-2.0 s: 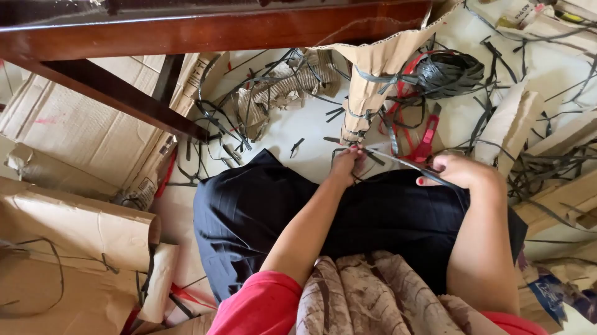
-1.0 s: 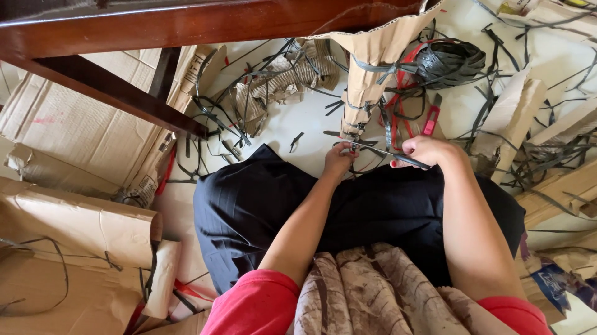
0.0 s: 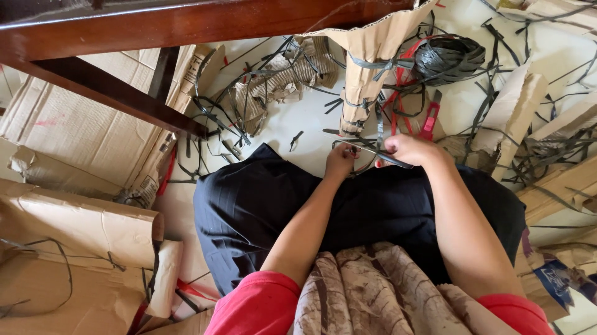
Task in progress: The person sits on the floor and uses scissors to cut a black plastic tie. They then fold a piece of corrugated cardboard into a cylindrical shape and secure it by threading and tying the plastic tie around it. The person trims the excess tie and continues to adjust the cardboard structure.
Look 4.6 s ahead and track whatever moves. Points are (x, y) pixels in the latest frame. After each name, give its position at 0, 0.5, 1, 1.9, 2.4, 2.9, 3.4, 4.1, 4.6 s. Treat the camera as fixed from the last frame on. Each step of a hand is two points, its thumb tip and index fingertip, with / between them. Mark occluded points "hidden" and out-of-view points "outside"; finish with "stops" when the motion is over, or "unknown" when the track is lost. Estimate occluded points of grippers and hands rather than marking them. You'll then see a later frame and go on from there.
scissors with grey and red handles: (380, 154) (390, 149) (407, 141) (407, 141) (407, 141) (407, 141) (407, 141) (399, 121) (422, 109)
folded corrugated cardboard sleeve: hidden (596, 170) (596, 170) outside (490, 152) (357, 66) (311, 77) (327, 85) (262, 69)
short black plastic tie ends: (343, 144) (347, 145) (356, 143) stops
left hand: (351, 155)/(356, 150) (353, 160)/(350, 156) (349, 160)/(350, 158) (354, 164)/(357, 162) (364, 151)/(377, 154) (328, 168)/(325, 119) (297, 146)/(282, 109) (301, 162)/(294, 123) (278, 152)/(260, 134)
right hand: (380, 162)/(389, 160) (416, 152)/(415, 147) (469, 119)/(460, 121) outside (409, 227)/(413, 181) (339, 182)/(346, 154) (427, 116)/(431, 113) (409, 144)/(417, 134) (419, 102)/(417, 104)

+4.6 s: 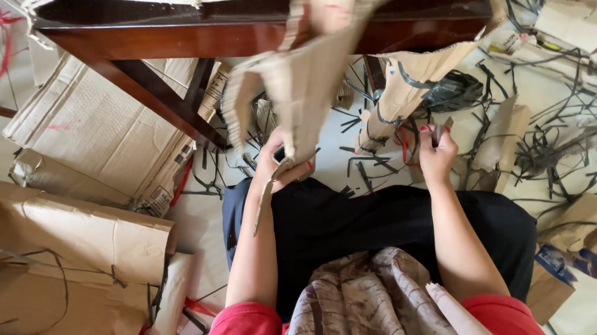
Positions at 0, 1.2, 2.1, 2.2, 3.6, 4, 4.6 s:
scissors with grey and red handles: (431, 133) (409, 144) (462, 159) (455, 178) (420, 103) (473, 52) (379, 196)
folded corrugated cardboard sleeve: (303, 88) (254, 79) (234, 70) (235, 71) (132, 86) (244, 79) (416, 87)
dark wooden chair with cardboard-covered seat: (233, 37) (233, 37) (233, 37) (233, 37) (327, 12) outside (371, 9)
roll of black plastic twine: (453, 91) (453, 91) (460, 117) (458, 124) (508, 110) stops
red plastic ribbon: (405, 144) hidden (475, 123) (483, 141) (485, 127) stops
left hand: (312, 164)/(298, 146) (310, 158)/(298, 142) (307, 161)/(306, 154) (307, 164)/(305, 153) (203, 138)/(196, 119) (264, 160)/(251, 109) (360, 175)/(355, 146)
right hand: (427, 127)/(426, 129) (381, 112)/(386, 103) (466, 181)/(457, 168) (456, 215)/(447, 207) (413, 86)/(458, 74) (455, 53)/(507, 23) (369, 124)/(383, 110)

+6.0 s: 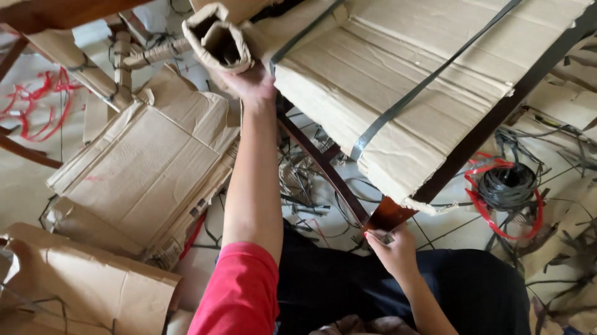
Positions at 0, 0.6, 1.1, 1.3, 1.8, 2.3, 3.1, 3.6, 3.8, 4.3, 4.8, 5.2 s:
folded corrugated cardboard sleeve: (222, 47) (227, 43) (210, 93) (196, 124) (163, 140) (189, 156) (307, 166) (326, 194) (320, 199) (361, 206) (369, 230) (364, 227)
dark wooden chair with cardboard-covered seat: (410, 93) (404, 62) (390, 81) (381, 80) (323, 67) (304, 70) (298, 86) stops
left hand: (215, 51)/(229, 32) (225, 69)/(239, 62) (227, 96)/(242, 87) (213, 105)/(220, 85) (182, 110)/(194, 93) (197, 165)/(214, 151) (356, 241)/(340, 207) (339, 224)/(326, 210) (331, 219)/(321, 216) (330, 206)/(335, 197) (329, 225)/(329, 198) (363, 245)/(358, 204)
right hand: (368, 235)/(374, 232) (364, 233)/(378, 218) (369, 242)/(390, 218) (377, 247)/(394, 233) (370, 205)/(391, 188) (351, 198)/(369, 179) (338, 239)/(356, 211) (353, 221)/(376, 208) (357, 217)/(376, 211) (359, 221)/(369, 211) (363, 221)/(367, 212) (361, 228)/(366, 217)

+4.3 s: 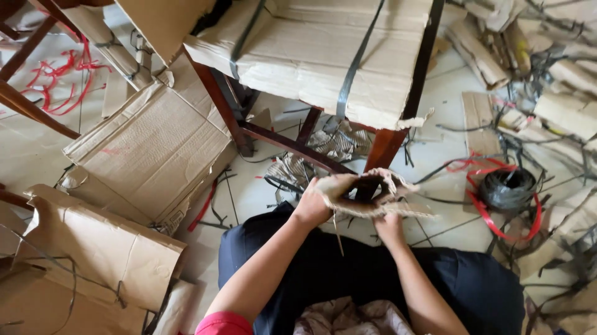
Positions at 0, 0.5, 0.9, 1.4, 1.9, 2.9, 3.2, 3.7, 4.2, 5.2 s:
folded corrugated cardboard sleeve: (366, 195) (371, 220) (367, 212) (390, 231) (364, 228) (389, 160) (385, 158) (392, 159) (377, 140) (377, 152)
left hand: (336, 192)/(341, 183) (333, 212)/(335, 186) (365, 221)/(363, 185) (384, 200)/(405, 180) (356, 257)/(386, 207) (364, 166)/(344, 160) (346, 169)/(349, 134) (372, 164)/(370, 134) (366, 164)/(365, 132) (363, 121)/(366, 138)
right hand: (363, 210)/(372, 202) (366, 211)/(371, 203) (364, 216)/(369, 206) (365, 212)/(373, 196) (361, 200)/(362, 213) (370, 176)/(403, 161) (373, 176)/(376, 161) (402, 173)/(423, 156) (366, 126)/(390, 141) (376, 161)/(395, 133)

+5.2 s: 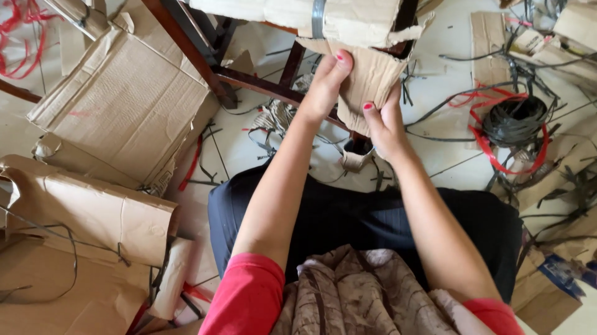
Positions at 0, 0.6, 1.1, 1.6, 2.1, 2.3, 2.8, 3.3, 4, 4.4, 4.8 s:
long black plastic tie: hidden hidden hidden hidden (295, 149) (296, 141) (301, 177) (320, 181) (324, 167) (316, 168) (327, 151)
left hand: (347, 50)/(353, 73) (352, 51)/(334, 77) (350, 52)/(333, 77) (345, 52)/(356, 49) (284, 92)/(280, 91) (301, 132)/(302, 121) (303, 171)/(311, 167) (329, 184)/(333, 181) (330, 166)/(317, 177) (321, 166)/(301, 171) (333, 154)/(325, 164)
right hand: (366, 100)/(388, 64) (364, 158)/(379, 147) (343, 147)/(342, 136) (345, 132)/(347, 128) (344, 120)/(378, 96) (343, 124)/(378, 96) (345, 125)/(380, 97) (348, 161)/(391, 117) (399, 177)/(402, 182) (400, 170)/(400, 178) (400, 160)/(411, 162)

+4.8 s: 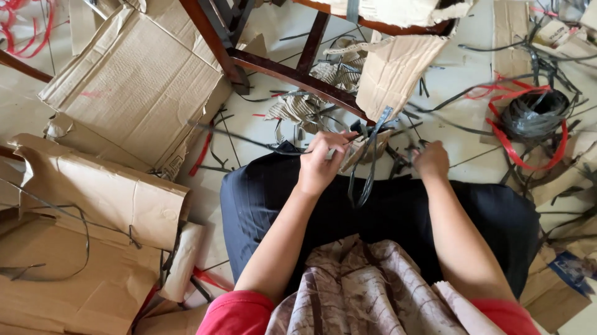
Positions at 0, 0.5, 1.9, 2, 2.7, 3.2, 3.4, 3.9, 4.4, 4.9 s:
scissors with grey and red handles: (414, 149) (416, 180) (395, 184) (394, 184) (381, 190) (383, 188) (380, 186) (379, 184) (379, 184) (384, 182)
long black plastic tie: (347, 138) (339, 147) (339, 147) (339, 148) (337, 147) (335, 153) (331, 150) (328, 149) stops
left hand: (353, 141)/(345, 151) (355, 149)/(352, 140) (350, 144)/(349, 139) (351, 146)/(356, 140) (353, 143)/(353, 143) (373, 156)/(368, 157) (368, 154)/(366, 155) (367, 153)/(364, 153) (367, 154)/(364, 154) (362, 152)/(362, 151)
right hand: (413, 152)/(424, 154) (460, 213)/(396, 214) (416, 199)/(388, 221) (420, 199)/(387, 218) (391, 210)/(383, 220) (394, 210)/(378, 217) (393, 206)/(377, 217) (390, 204)/(377, 215) (396, 203)/(374, 215) (389, 203)/(388, 212)

